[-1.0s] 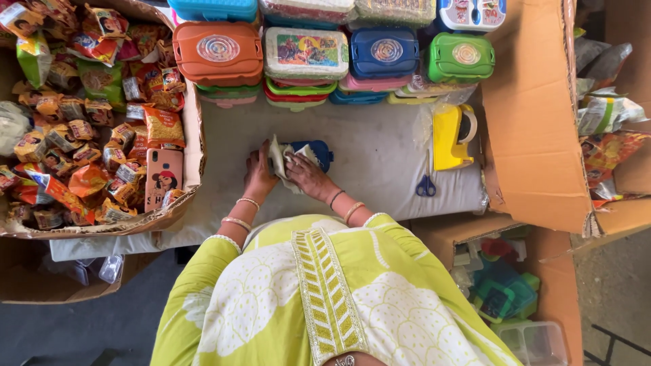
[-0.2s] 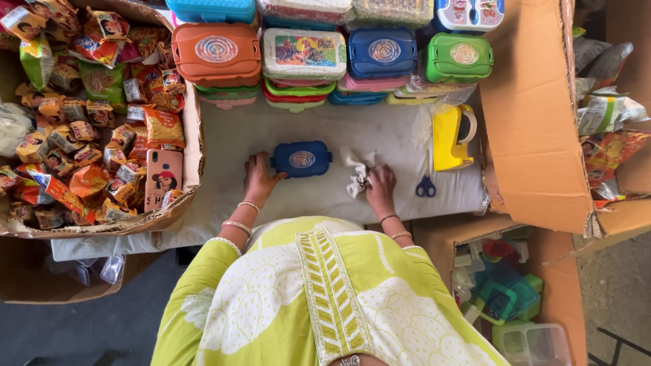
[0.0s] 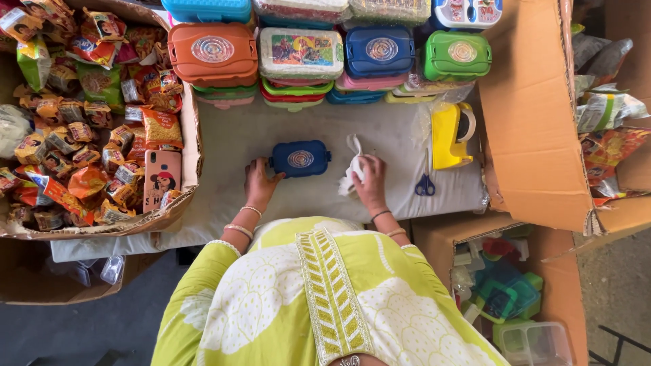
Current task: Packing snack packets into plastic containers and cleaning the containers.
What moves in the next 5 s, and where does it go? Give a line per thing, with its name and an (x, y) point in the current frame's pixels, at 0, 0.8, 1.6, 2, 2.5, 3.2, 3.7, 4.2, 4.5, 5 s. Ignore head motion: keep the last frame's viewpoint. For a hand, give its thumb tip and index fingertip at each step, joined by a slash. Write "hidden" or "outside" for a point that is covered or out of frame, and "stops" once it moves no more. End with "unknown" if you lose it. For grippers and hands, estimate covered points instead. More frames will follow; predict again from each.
dark blue plastic lunch box: (300, 160) (297, 163) (298, 165) (300, 165) (297, 173) (236, 99) (280, 111) (318, 150) (316, 153) (312, 153)
white cleaning cloth: (353, 169) (363, 166) (363, 166) (363, 166) (363, 166) (366, 158) (381, 165) stops
left hand: (284, 176)/(267, 161) (281, 171)/(269, 167) (280, 172)/(272, 165) (282, 175)/(271, 170) (276, 183)/(266, 177) (203, 123)/(190, 114) (235, 119)/(230, 104) (264, 156)/(273, 149) (277, 164)/(268, 148) (255, 151)/(266, 152)
right hand: (352, 173)/(359, 157) (319, 165)/(326, 157) (319, 166)/(326, 161) (324, 165)/(328, 159) (316, 173)/(319, 161) (347, 174)/(353, 160) (334, 172)/(360, 139) (329, 166)/(347, 143) (329, 165)/(342, 148) (321, 176)/(337, 151)

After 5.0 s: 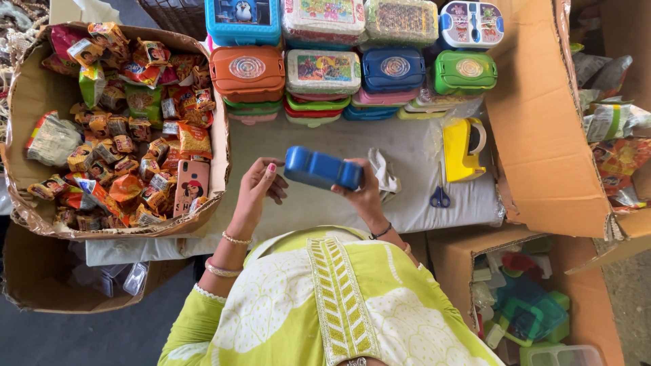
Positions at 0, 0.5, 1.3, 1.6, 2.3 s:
dark blue plastic lunch box: (323, 170) (291, 156) (235, 61) (233, 62) (227, 65)
white cleaning cloth: (384, 176) (384, 176) (377, 182) (377, 182) (336, 194)
left hand: (272, 166)/(282, 168) (262, 158)/(255, 143) (213, 62)/(198, 48) (211, 64)/(195, 50) (267, 199)/(265, 191)
right hand: (332, 189)/(347, 165) (328, 189)/(341, 158) (362, 208)/(368, 189) (363, 207)/(367, 190) (340, 216)/(326, 211)

